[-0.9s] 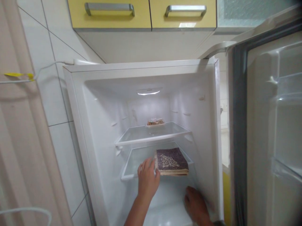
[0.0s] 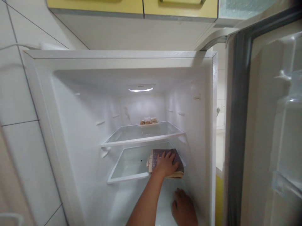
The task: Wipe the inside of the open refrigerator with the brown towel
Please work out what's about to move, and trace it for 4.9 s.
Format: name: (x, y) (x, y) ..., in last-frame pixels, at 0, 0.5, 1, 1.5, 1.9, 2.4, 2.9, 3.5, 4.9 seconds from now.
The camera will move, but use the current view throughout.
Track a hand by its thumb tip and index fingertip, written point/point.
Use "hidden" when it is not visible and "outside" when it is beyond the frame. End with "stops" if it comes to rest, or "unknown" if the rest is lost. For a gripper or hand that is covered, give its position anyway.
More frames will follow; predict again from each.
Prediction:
brown patterned towel: (165, 163) (127, 172) (140, 169) (167, 159) (161, 153) (164, 147) (165, 150) (166, 164) (129, 161)
left hand: (177, 163)/(174, 154) (136, 170)/(138, 162) (153, 170)/(150, 162) (178, 160)/(174, 154) (171, 154)/(167, 149) (173, 145)/(168, 142) (174, 150)/(169, 145) (179, 165)/(172, 157) (136, 160)/(135, 154)
right hand: (177, 202)/(174, 192) (177, 203)/(175, 193) (177, 203)/(175, 192) (180, 197)/(179, 180) (176, 178)/(174, 162) (176, 178)/(173, 167) (177, 180)/(173, 166) (182, 179)/(183, 165) (181, 182)/(175, 167)

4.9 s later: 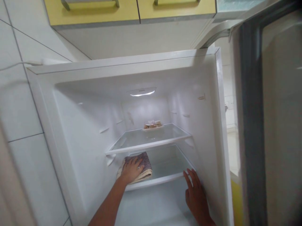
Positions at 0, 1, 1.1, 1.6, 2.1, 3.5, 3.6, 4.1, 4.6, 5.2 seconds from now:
brown patterned towel: (135, 168) (172, 152) (172, 152) (149, 157) (144, 162) (135, 179) (134, 181) (163, 177) (176, 166) (166, 176)
left hand: (142, 166)/(142, 160) (180, 150)/(176, 146) (180, 150)/(177, 145) (155, 155)/(155, 150) (152, 161)/(150, 156) (139, 181)/(141, 171) (139, 183)/(139, 172) (177, 190)/(170, 169) (185, 184)/(185, 160) (170, 195)/(173, 173)
right hand: (193, 189)/(185, 173) (189, 187)/(185, 173) (190, 187)/(185, 172) (191, 188)/(184, 173) (189, 189)/(183, 172) (194, 193)/(184, 174) (193, 193)/(184, 174) (189, 182)/(188, 168) (192, 182)/(191, 167) (191, 184)/(189, 170)

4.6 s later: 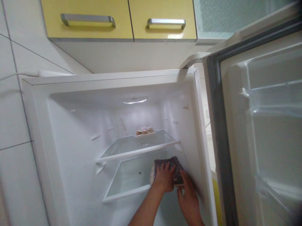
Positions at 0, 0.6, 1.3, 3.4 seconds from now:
brown patterned towel: (167, 172) (157, 182) (168, 173) (125, 188)
left hand: (175, 189)/(176, 165) (161, 201)/(164, 178) (175, 177)/(175, 167) (130, 188)/(132, 191)
right hand: (181, 187)/(181, 172) (181, 188)/(179, 175) (183, 190)/(184, 173) (180, 194)/(170, 178)

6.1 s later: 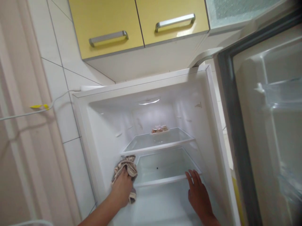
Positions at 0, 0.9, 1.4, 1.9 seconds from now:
brown patterned towel: (125, 175) (131, 157) (133, 157) (134, 158)
left hand: (130, 199)/(133, 179) (136, 164)/(137, 161) unknown

